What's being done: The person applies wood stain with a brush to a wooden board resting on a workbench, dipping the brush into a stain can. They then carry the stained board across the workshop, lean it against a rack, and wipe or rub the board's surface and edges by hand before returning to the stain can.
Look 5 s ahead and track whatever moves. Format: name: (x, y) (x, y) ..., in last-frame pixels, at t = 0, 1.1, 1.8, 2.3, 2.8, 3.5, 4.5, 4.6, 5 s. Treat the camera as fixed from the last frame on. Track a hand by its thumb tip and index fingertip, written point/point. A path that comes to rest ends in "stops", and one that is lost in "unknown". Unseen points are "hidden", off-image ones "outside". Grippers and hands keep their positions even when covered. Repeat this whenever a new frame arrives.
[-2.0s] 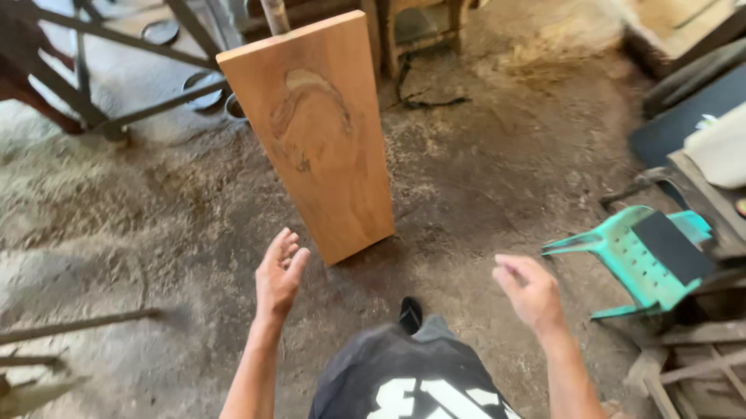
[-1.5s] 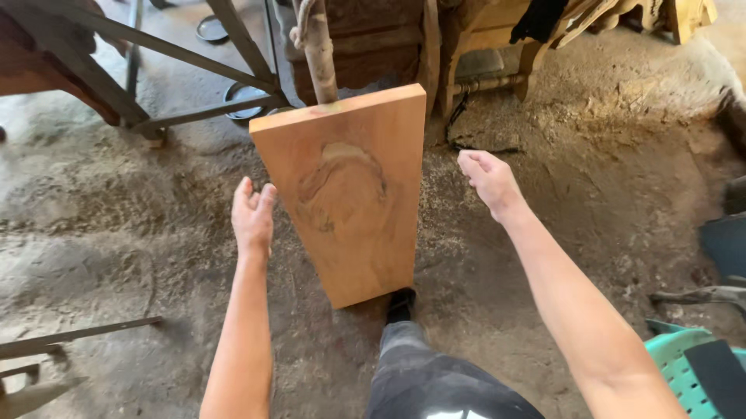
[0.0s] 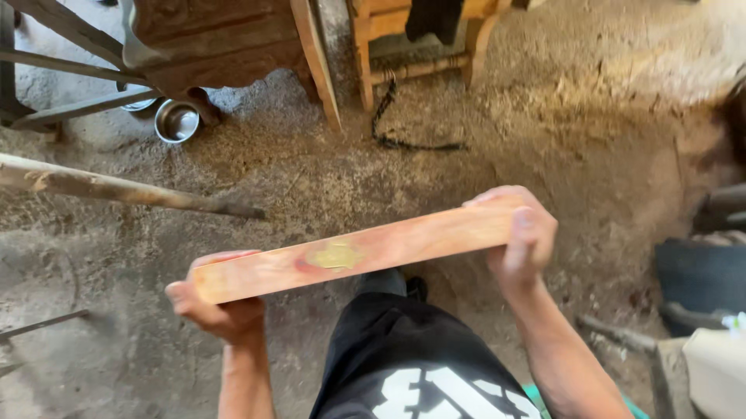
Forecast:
light wooden board with swirled knot: (361, 253) (517, 50) outside (330, 251) stops
left hand: (205, 277)/(230, 260) (417, 8)/(425, 27) outside (410, 179)/(381, 179) (321, 357)/(307, 346) outside outside outside outside
right hand: (525, 212)/(487, 201) outside outside (550, 14)/outside (340, 347)/(305, 346) outside outside outside outside

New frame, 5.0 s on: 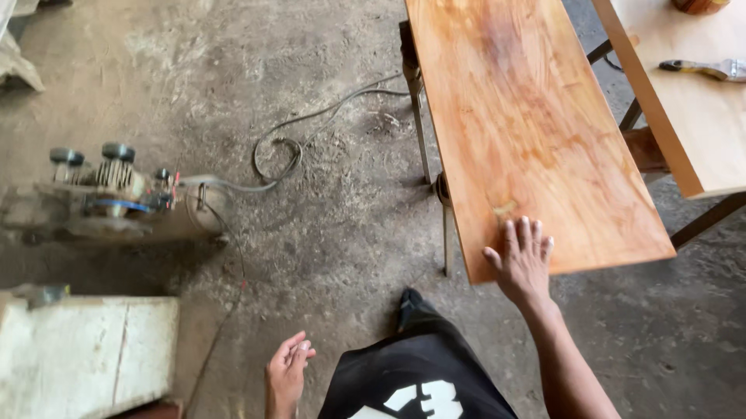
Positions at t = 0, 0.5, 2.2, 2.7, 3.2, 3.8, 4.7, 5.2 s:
orange stained board with dark patch: (530, 134) (530, 134) (644, 117) hidden hidden outside outside outside
left hand: (306, 341)/(305, 331) (372, 196)/(373, 193) unknown
right hand: (484, 252)/(510, 222) (517, 173)/(545, 154) (702, 276)/outside unknown

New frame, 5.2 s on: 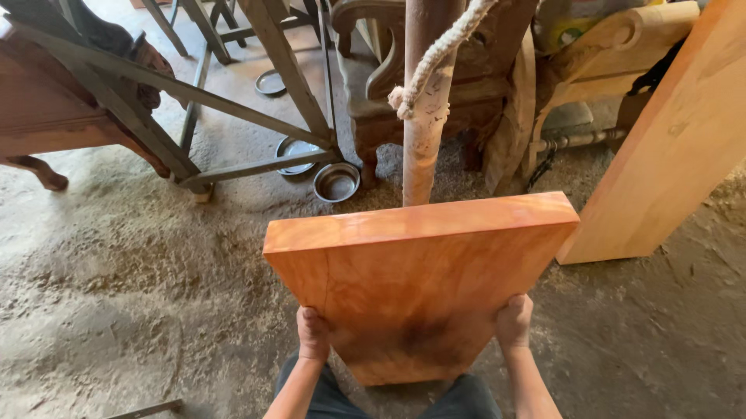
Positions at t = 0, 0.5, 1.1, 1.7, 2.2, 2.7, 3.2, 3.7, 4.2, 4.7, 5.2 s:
light wooden board with swirled knot: (664, 151) (664, 151) (664, 151) (664, 151) (664, 151) (664, 151) (653, 148) (634, 135) (688, 218) (715, 359) (706, 364)
orange stained board with dark patch: (417, 291) (411, 269) (401, 278) stops
left hand: (305, 318)/(327, 288) (307, 285)/(323, 266) outside (465, 401)/(456, 388) (689, 321)/(652, 295) outside/(733, 95) outside outside outside outside outside
right hand: (525, 295)/(498, 283) (507, 275)/(490, 265) outside outside outside outside outside outside outside outside outside

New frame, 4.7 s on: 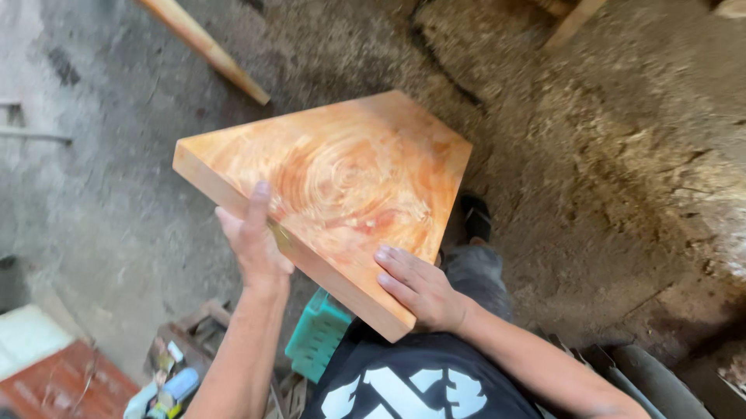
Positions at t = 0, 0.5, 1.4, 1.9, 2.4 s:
light wooden board with swirled knot: (344, 192) (338, 192) (365, 90) (436, 52) (378, 57)
left hand: (269, 194)/(247, 185) (314, 251)/(278, 235) (166, 71)/(151, 93) (163, 39)/(208, 25) (108, 65)/(137, 58)
right hand: (387, 300)/(384, 274) (368, 306)/(360, 275) (356, 174)/(367, 95) (458, 89)/(478, 61) outside

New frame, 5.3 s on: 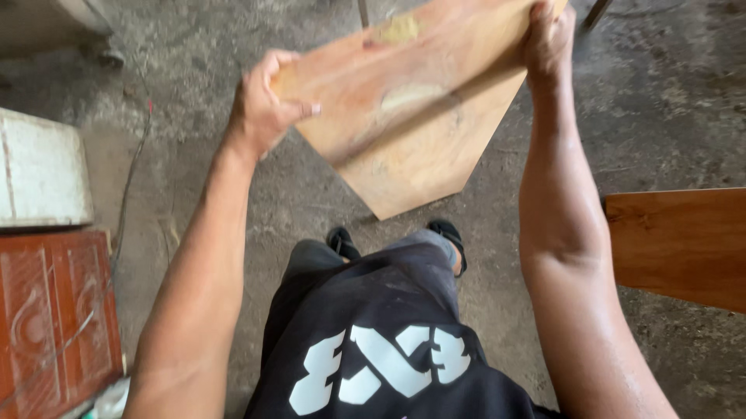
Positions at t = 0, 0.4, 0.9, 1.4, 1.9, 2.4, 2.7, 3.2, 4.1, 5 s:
light wooden board with swirled knot: (414, 111) (485, 152) (500, 285) (505, 360) (509, 362) (437, 193) (408, 56) outside outside outside
left hand: (323, 109)/(303, 62) (359, 218)/(357, 166) (389, 258)/(390, 253) (410, 252)/(416, 272) (398, 252)/(412, 269) (246, 136)/(279, 145) outside/(215, 5) outside outside outside
right hand: outside (513, 181)/(534, 167) (523, 310)/(563, 310) outside outside (651, 287)/(684, 296) (626, 154)/(645, 161) (597, 0)/(603, 18) outside outside

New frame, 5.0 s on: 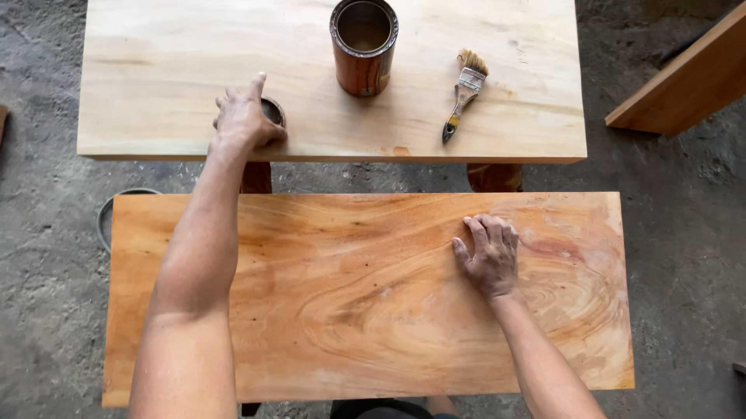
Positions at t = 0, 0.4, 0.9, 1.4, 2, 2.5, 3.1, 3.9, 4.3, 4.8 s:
wood stain can: (364, 51) (364, 51) (364, 51) (370, 61) (363, 76) (507, 199) outside outside outside outside
round metal can lid: (268, 116) (329, 29) (377, 18) (380, 28) (364, 41) (503, 164) outside outside outside outside
yellow-handled paintbrush: (464, 93) (464, 93) (464, 93) (479, 111) (660, 395) outside outside outside outside outside
left hand: (292, 135)/(261, 70) (353, 54)/(303, 7) (399, 65)/outside (387, 73)/outside (367, 85)/outside (475, 205)/(526, 135) outside outside outside outside
right hand: (456, 240)/(469, 219) (460, 241)/(471, 219) (449, 181)/(467, 182) (483, 145)/(486, 156) outside outside outside outside outside outside

